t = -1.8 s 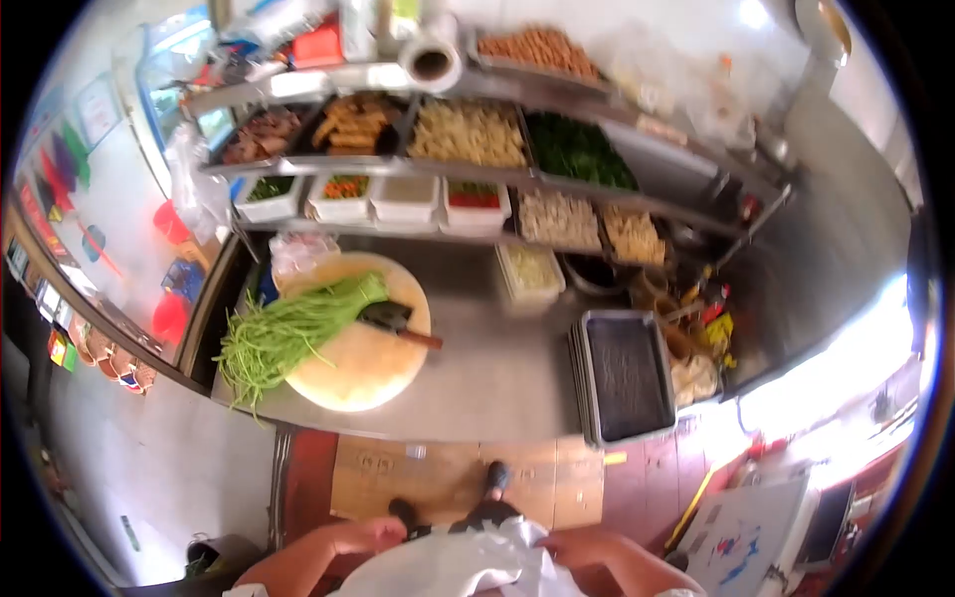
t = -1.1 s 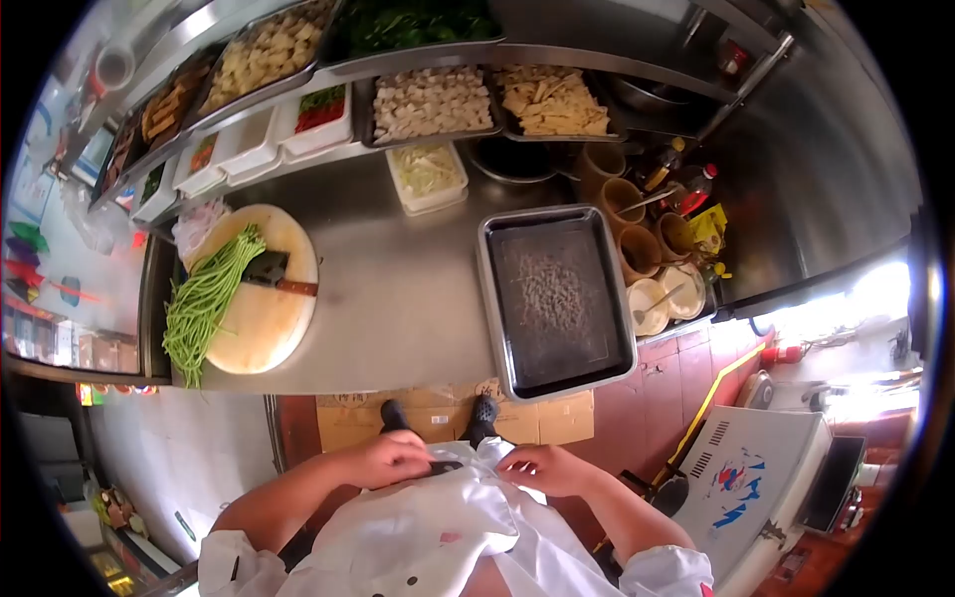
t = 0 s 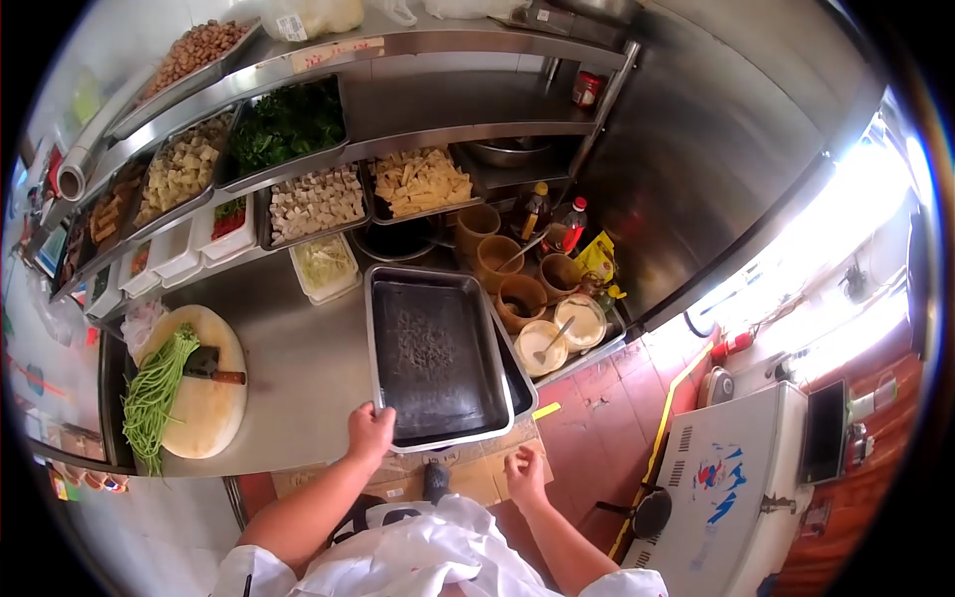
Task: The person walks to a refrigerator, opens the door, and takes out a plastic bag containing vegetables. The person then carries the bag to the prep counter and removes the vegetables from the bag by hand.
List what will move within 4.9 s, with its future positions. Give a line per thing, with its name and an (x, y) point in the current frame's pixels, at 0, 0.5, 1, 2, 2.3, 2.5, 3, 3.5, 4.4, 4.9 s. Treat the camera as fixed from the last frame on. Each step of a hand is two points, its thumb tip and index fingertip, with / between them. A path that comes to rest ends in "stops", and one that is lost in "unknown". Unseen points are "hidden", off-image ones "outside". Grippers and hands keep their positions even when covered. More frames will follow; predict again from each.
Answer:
dark metal tray with wet patch: (436, 358) (307, 415) (294, 394) (278, 390) stops
tied bunch of long green beans: (155, 396) (155, 396) (155, 396) (155, 396) (150, 398) (152, 395) (108, 401) (83, 404) hidden hidden
loose bunch of long green beans: (146, 381) (146, 381) (146, 381) (146, 381) (146, 381) (146, 381) (146, 381) (146, 381) (137, 387) (74, 381)
cleaver with wooden handle: (207, 366) (207, 366) (207, 366) (207, 366) (207, 366) (207, 366) (187, 364) (135, 359) stops
left hand: (390, 413)/(386, 425) (271, 477)/(274, 485) (262, 447)/(260, 453) (154, 408)/(146, 391) (167, 364)/(161, 346) (169, 361)/(163, 345) (88, 384)/(88, 369) (61, 388)/(59, 376) unknown
right hand: (508, 458)/(521, 449) (460, 433)/(453, 444) (438, 455)/(437, 460) (215, 385)/(206, 368) (215, 389)/(208, 369) (217, 390)/(214, 371) (216, 385)/(216, 372) (164, 366)/(154, 343) (151, 340)/(149, 335) (75, 361)/(72, 355)

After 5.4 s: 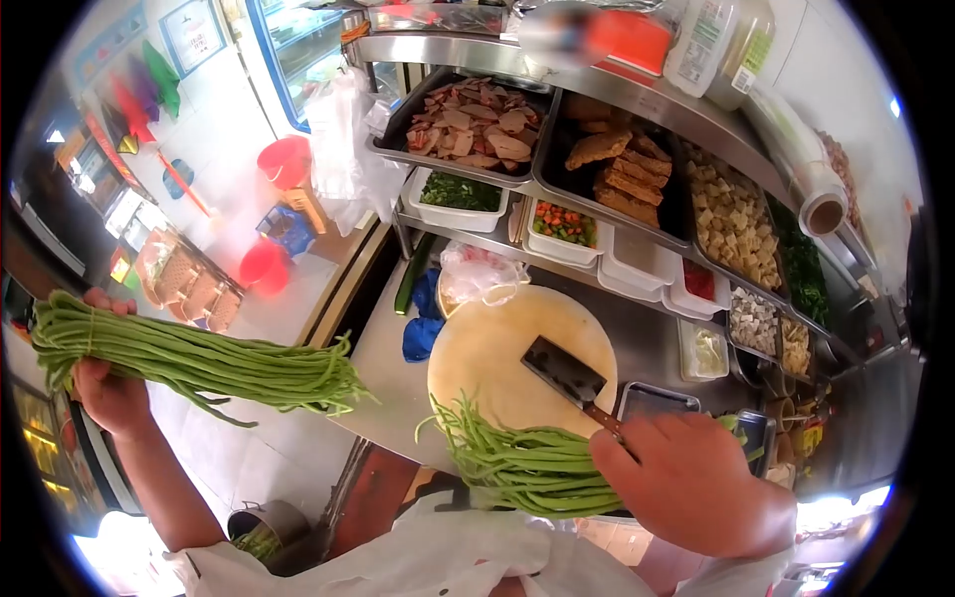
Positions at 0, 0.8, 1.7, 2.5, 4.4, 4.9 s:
tied bunch of long green beans: (194, 358) (449, 337) (483, 336) (483, 336) hidden hidden
loose bunch of long green beans: (552, 466) (661, 470) (426, 440) (444, 385) hidden hidden
left hand: (105, 364)/(95, 296) (542, 325)/(543, 303) (420, 487)/(401, 404) (415, 496)/(410, 473) unknown
right hand: (628, 471)/(614, 444) (669, 519)/(669, 494) (478, 429)/(468, 392) (534, 368)/(522, 346) unknown

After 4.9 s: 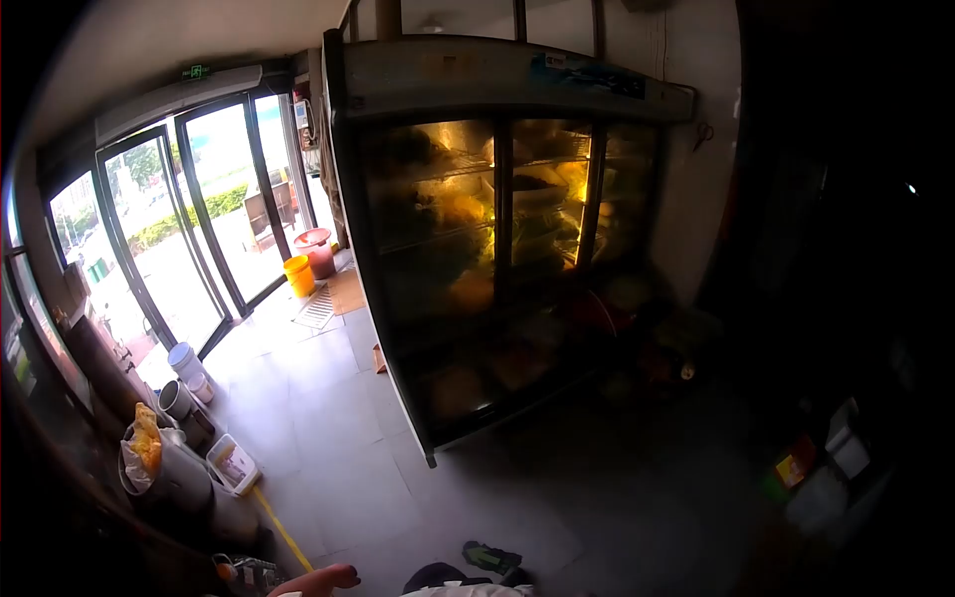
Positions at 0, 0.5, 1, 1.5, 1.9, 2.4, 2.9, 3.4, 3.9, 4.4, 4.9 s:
sliding glass refrigerator door: (433, 221) (433, 221) (428, 200) (434, 191) (447, 186) (525, 179) (535, 180) stops

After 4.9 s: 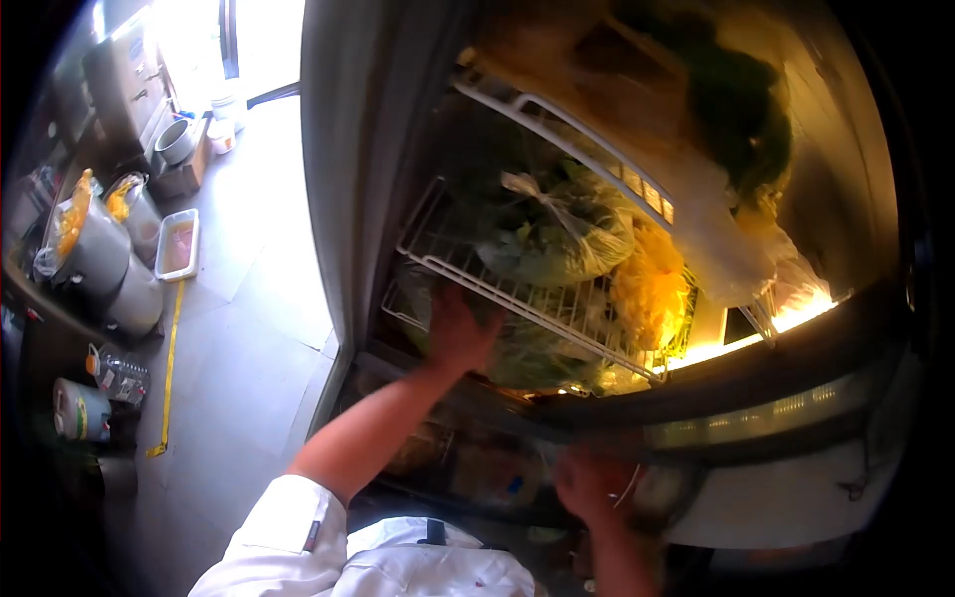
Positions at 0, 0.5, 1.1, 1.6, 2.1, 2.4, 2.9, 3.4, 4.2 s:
knotted clear bag of light green vegetables: (530, 352) (558, 368) (519, 399) (499, 413) (450, 447) (518, 420) (658, 355) (669, 307) (698, 330)
left hand: (503, 313)/(471, 282) (528, 337)/(506, 291) (476, 445)/(464, 412) (440, 453)/(443, 409) (380, 502)/(391, 458) (432, 491)/(440, 431) (612, 294)/(602, 236) (645, 202)/(640, 187) (661, 374)/(693, 341)
right hand: (559, 474)/(562, 460) (516, 498)/(512, 488) (553, 420)/(533, 406) (527, 435)/(512, 421) (450, 497)/(451, 475) (511, 476)/(515, 455) (689, 386)/(674, 372) (716, 330)/(705, 325) (657, 418)/(661, 407)

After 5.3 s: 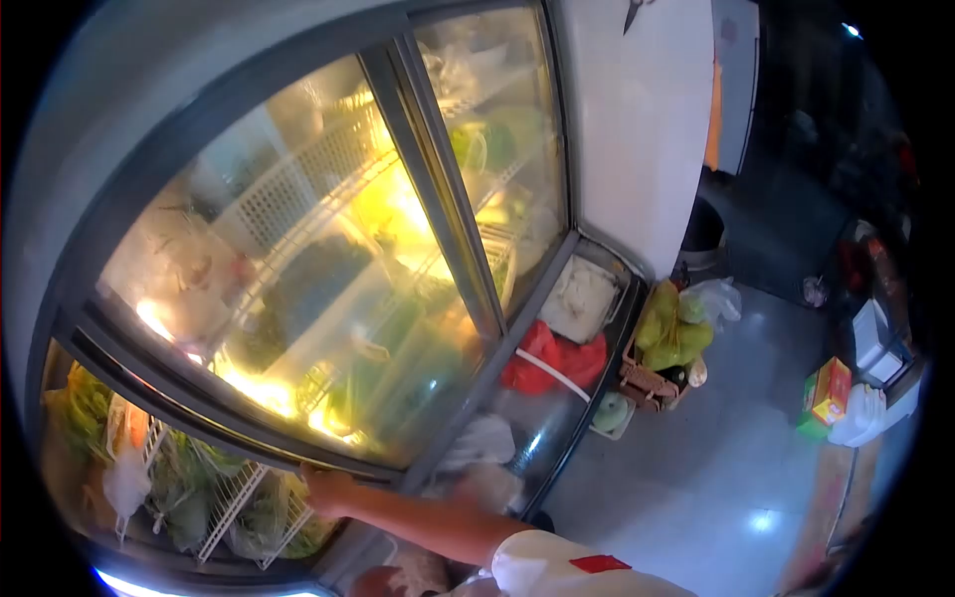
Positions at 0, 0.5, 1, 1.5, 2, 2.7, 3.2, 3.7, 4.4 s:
sliding glass refrigerator door: (291, 269) (301, 299) (282, 324) (342, 407) stops
small clear bag of green vegetables: (261, 522) (261, 522) (261, 522) (261, 522) (261, 522) (251, 505) (254, 499) (262, 530) (260, 513)
left hand: (405, 585)/(400, 565) (339, 544)/(331, 523) (302, 504)/(298, 486) (264, 554)/(263, 542) (276, 581)/(260, 565) (254, 533)/(238, 517) (232, 516)/(222, 511) (262, 565)/(254, 559) (257, 519)/(248, 513)
right hand: (311, 499)/(308, 464) (595, 548)/(601, 543) outside outside outside outside outside outside outside

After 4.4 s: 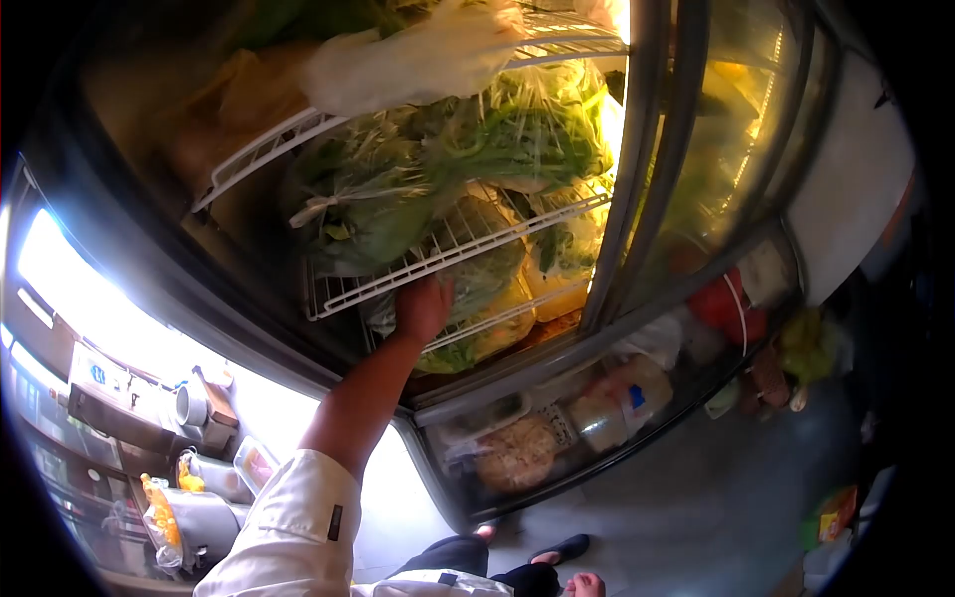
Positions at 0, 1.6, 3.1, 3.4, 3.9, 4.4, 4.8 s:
sliding glass refrigerator door: (701, 149) (650, 139) (609, 168) stops
left hand: (448, 291)/(434, 279) (548, 313)/(555, 301) (559, 460)/(546, 452) (654, 441)/(641, 434) (683, 544)/(663, 539) (700, 557)/(683, 553) (705, 556)/(689, 553)
right hand: (575, 576)/(574, 578) outside (699, 570)/(696, 573) (741, 526)/(736, 531) (773, 509)/(772, 509) (797, 473)/(793, 475) (789, 488)/(786, 490)

